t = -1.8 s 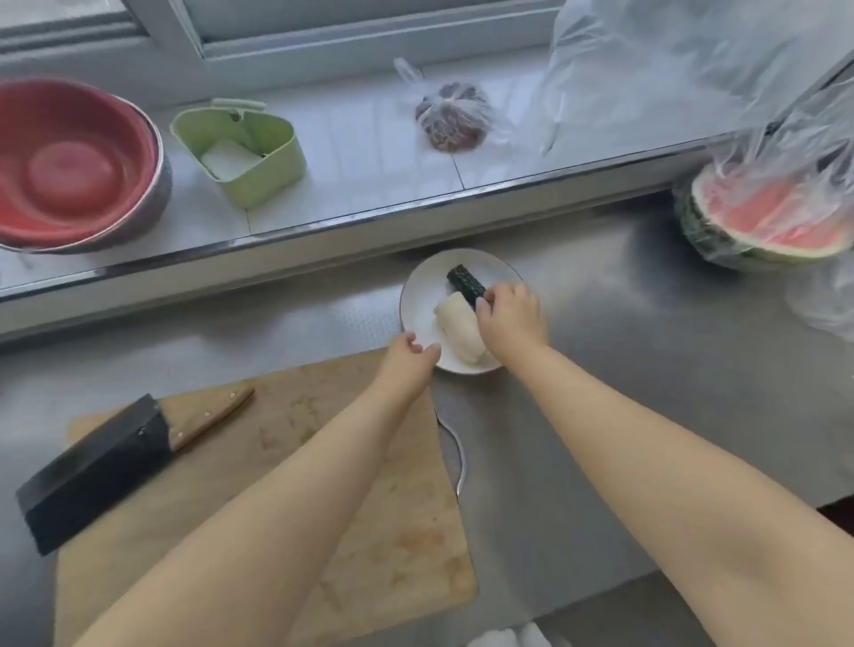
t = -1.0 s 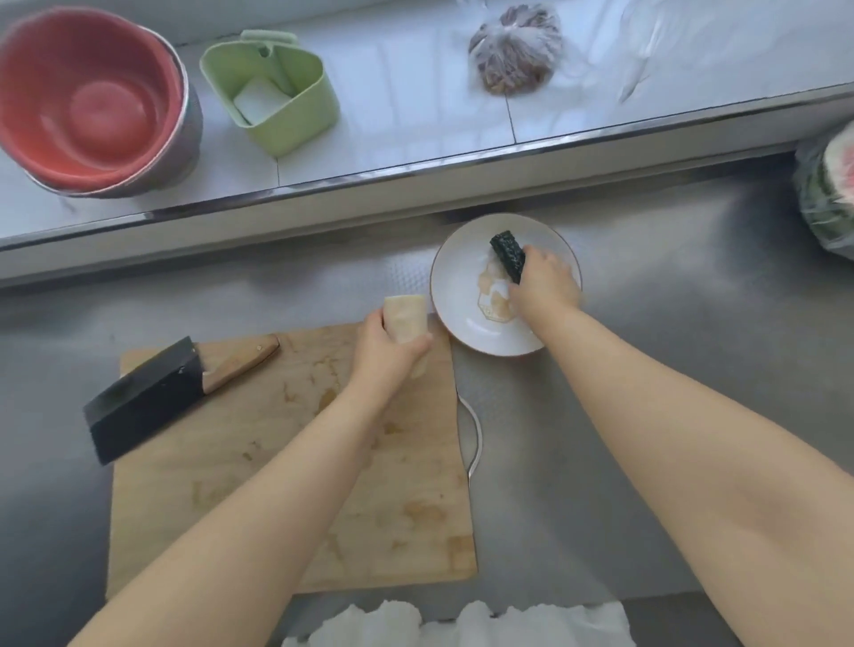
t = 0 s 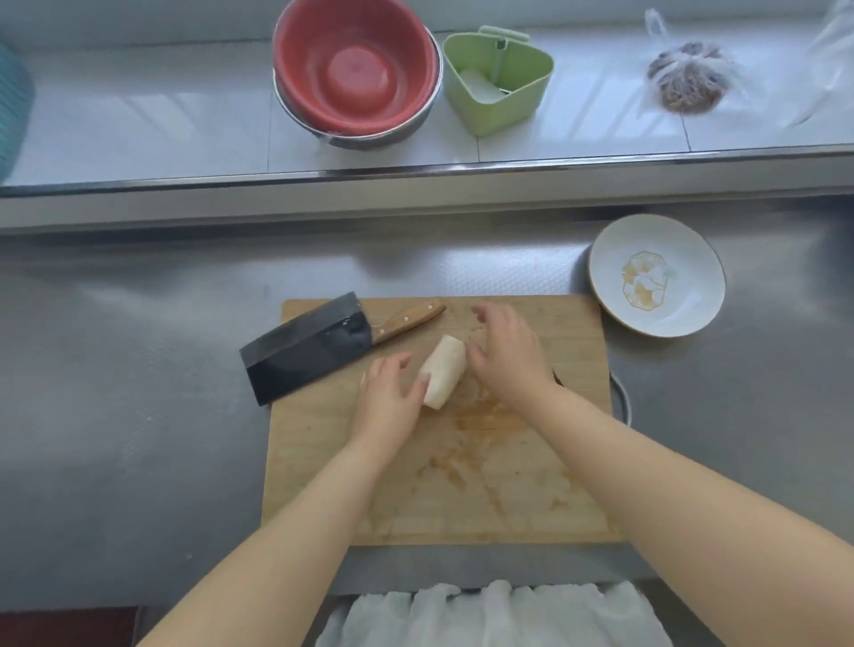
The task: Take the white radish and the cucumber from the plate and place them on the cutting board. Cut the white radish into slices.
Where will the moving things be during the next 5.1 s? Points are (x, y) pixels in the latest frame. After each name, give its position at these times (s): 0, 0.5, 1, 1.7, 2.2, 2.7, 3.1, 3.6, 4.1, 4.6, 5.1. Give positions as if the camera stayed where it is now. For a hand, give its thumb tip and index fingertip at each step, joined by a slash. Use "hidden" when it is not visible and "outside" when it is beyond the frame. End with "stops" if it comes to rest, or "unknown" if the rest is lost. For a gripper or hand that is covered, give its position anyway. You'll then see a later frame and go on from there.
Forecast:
white radish piece: (443, 371) (401, 370) (401, 370) (469, 396) (475, 408) (476, 429) (481, 442) (490, 441) (492, 441) (489, 441) (483, 434)
cleaver with wooden handle: (324, 343) (322, 343) (370, 312) (528, 364) (515, 393) (506, 405) (503, 409) (510, 404) (524, 427) (517, 435) (510, 433)
left hand: (423, 372)/(408, 351) (321, 377)/(326, 381) (401, 387)/(400, 388) (464, 420)/(448, 382) (466, 411)/(445, 394) (456, 435)/(446, 394) (465, 434)/(456, 412) (472, 439)/(460, 427) (483, 437)/(468, 427) stops
right hand: (470, 338)/(474, 304) (377, 337)/(361, 298) (417, 335)/(415, 308) (546, 417)/(544, 406) (546, 443)/(550, 463) (544, 457)/(539, 465) (534, 462)/(532, 473) (535, 463)/(536, 476) (546, 497)/(541, 506) (540, 507)/(539, 528) (529, 502)/(528, 517)

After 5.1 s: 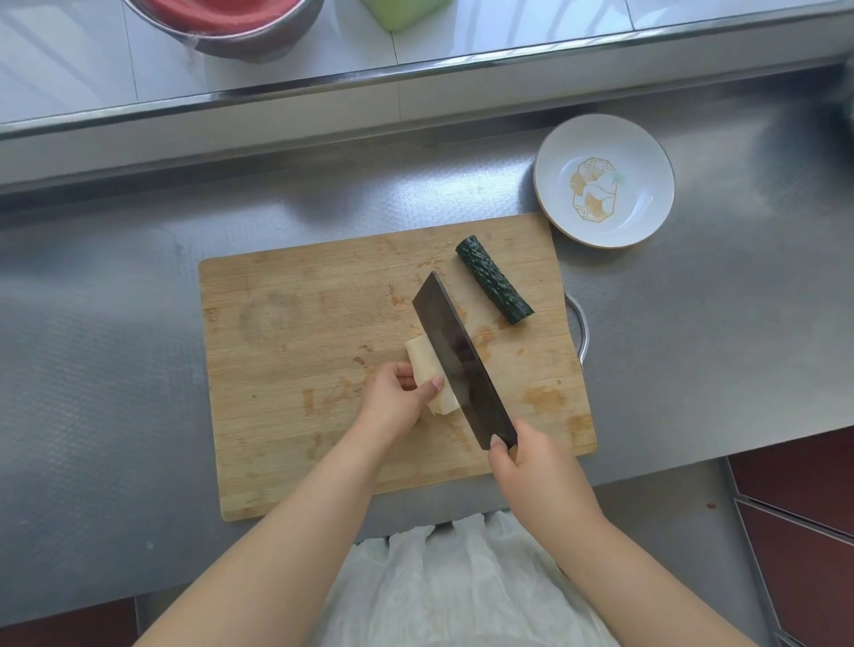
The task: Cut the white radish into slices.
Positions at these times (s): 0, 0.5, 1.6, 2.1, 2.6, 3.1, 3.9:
white radish piece: (431, 374) (429, 374) (429, 373) (423, 378) (412, 381) (380, 369) (375, 363)
cleaver with wooden handle: (468, 368) (454, 361) (440, 353) (435, 351) (435, 349) (417, 376) (402, 362)
left hand: (441, 372)/(422, 369) (439, 374)/(423, 370) (438, 376)/(422, 371) (427, 383)/(415, 368) (451, 414)/(385, 352) (380, 349)/(388, 364) (376, 362)/(387, 355)
right hand: (492, 434)/(493, 448) (482, 420)/(483, 430) (468, 413)/(469, 418) (461, 409)/(468, 406) (450, 409)/(462, 409) (464, 422)/(464, 421) (447, 412)/(444, 412)

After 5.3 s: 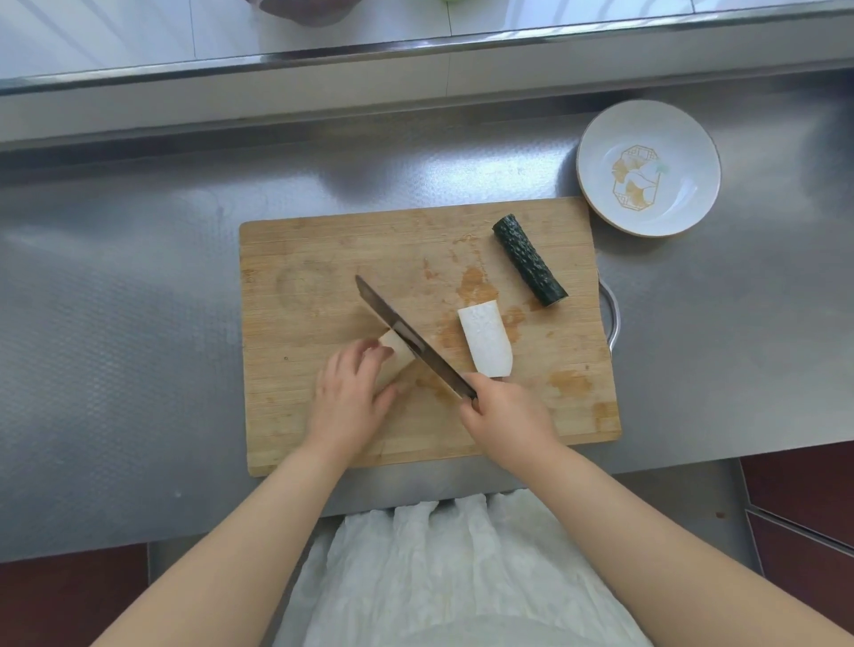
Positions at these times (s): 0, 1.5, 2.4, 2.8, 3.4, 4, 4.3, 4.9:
cleaver with wooden handle: (422, 345) (392, 346) (390, 336) (410, 323) (392, 348) (387, 336) (411, 323) (379, 343)
left hand: (394, 383)/(384, 354) (390, 350)/(384, 351) (391, 348)/(387, 353) (390, 351)/(388, 353) stops
right hand: (466, 392)/(454, 375) (450, 405)/(437, 386) (448, 396)/(436, 389) (440, 373)/(444, 382) (449, 409)/(434, 392) (446, 401)/(438, 395) (436, 372)/(441, 383) (441, 406)/(430, 388)

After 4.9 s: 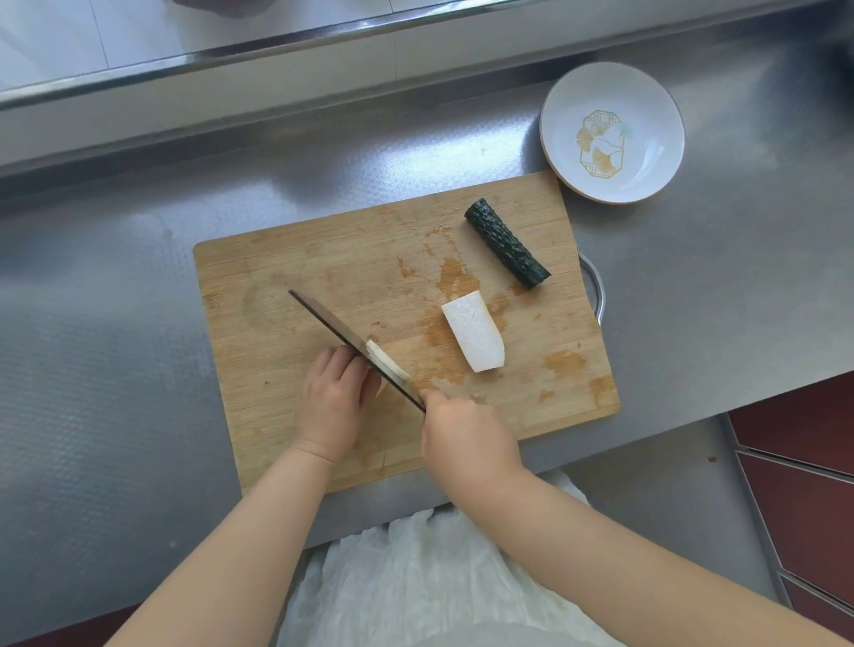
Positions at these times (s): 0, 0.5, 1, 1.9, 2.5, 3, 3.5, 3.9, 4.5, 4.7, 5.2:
cleaver with wooden handle: (364, 354) (362, 348) (388, 328) (362, 355) (356, 345) (372, 350) (361, 358) (357, 349) (364, 360) (360, 362) (354, 354)
right hand: (439, 409)/(425, 392) (442, 408)/(427, 398) (428, 379)/(432, 385) (439, 409)/(424, 400) (432, 404)/(421, 399) (431, 399)/(425, 399) (436, 413)/(421, 400) stops

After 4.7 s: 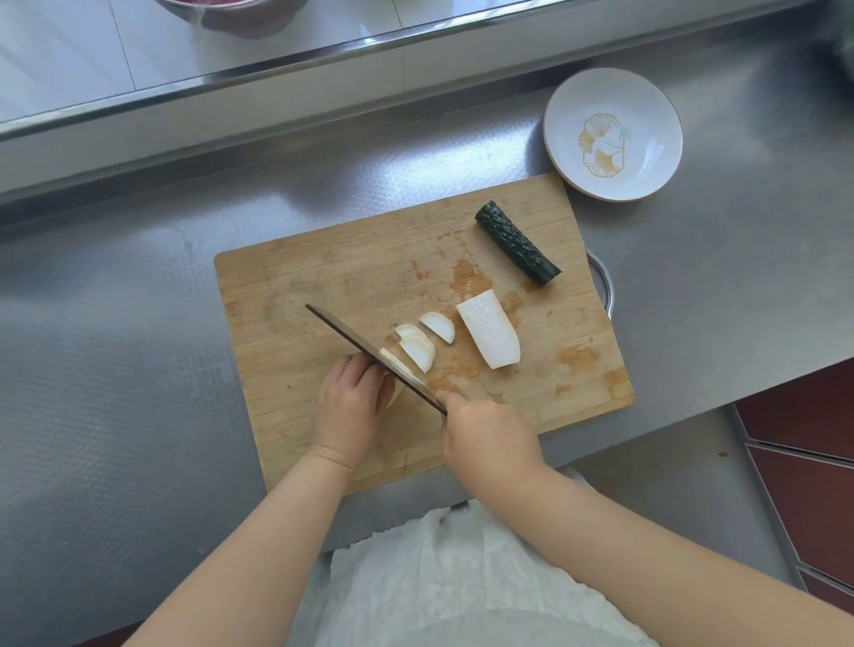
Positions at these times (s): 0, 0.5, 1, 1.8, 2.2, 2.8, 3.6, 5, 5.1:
cleaver with wooden handle: (382, 362) (375, 355) (401, 331) (376, 360) (372, 351) (384, 365) (372, 356) stops
right hand: (456, 411)/(441, 395) (456, 407)/(441, 401) (438, 378)/(442, 386) (454, 410)/(438, 395) (449, 404)/(435, 394) (453, 413)/(439, 403) (446, 410)/(434, 401) stops

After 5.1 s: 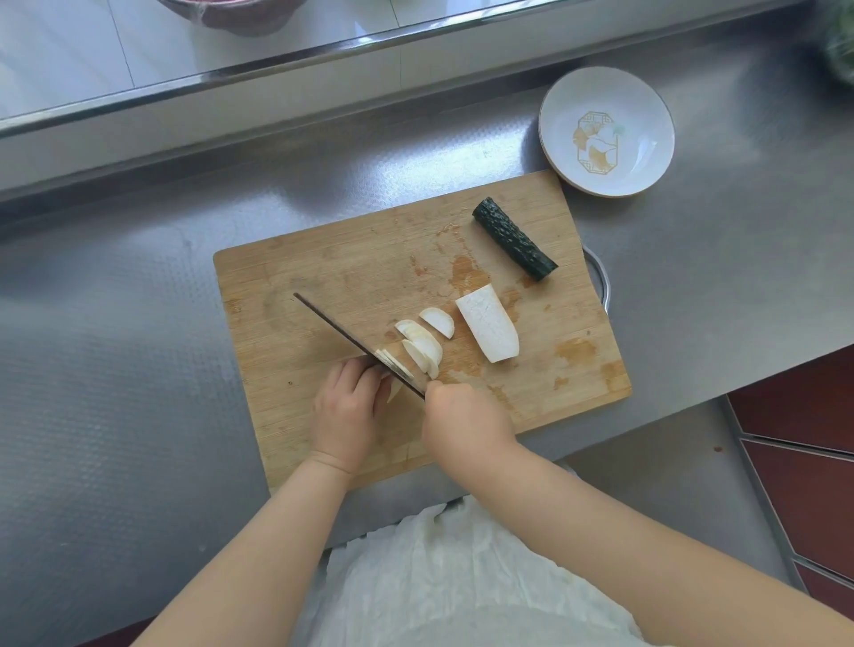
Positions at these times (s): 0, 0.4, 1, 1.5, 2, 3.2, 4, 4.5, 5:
cleaver with wooden handle: (367, 351) (379, 343) (372, 364) (363, 358) (393, 333) (359, 350) (362, 361) (354, 353) (375, 337)
right hand: (445, 406)/(436, 400) (437, 389)/(436, 392) (447, 410)/(433, 402) (446, 415)/(432, 406) (429, 383)/(434, 392) (434, 403)/(420, 393) (436, 408)/(428, 404) (428, 405)/(420, 396) (425, 386)/(427, 393)

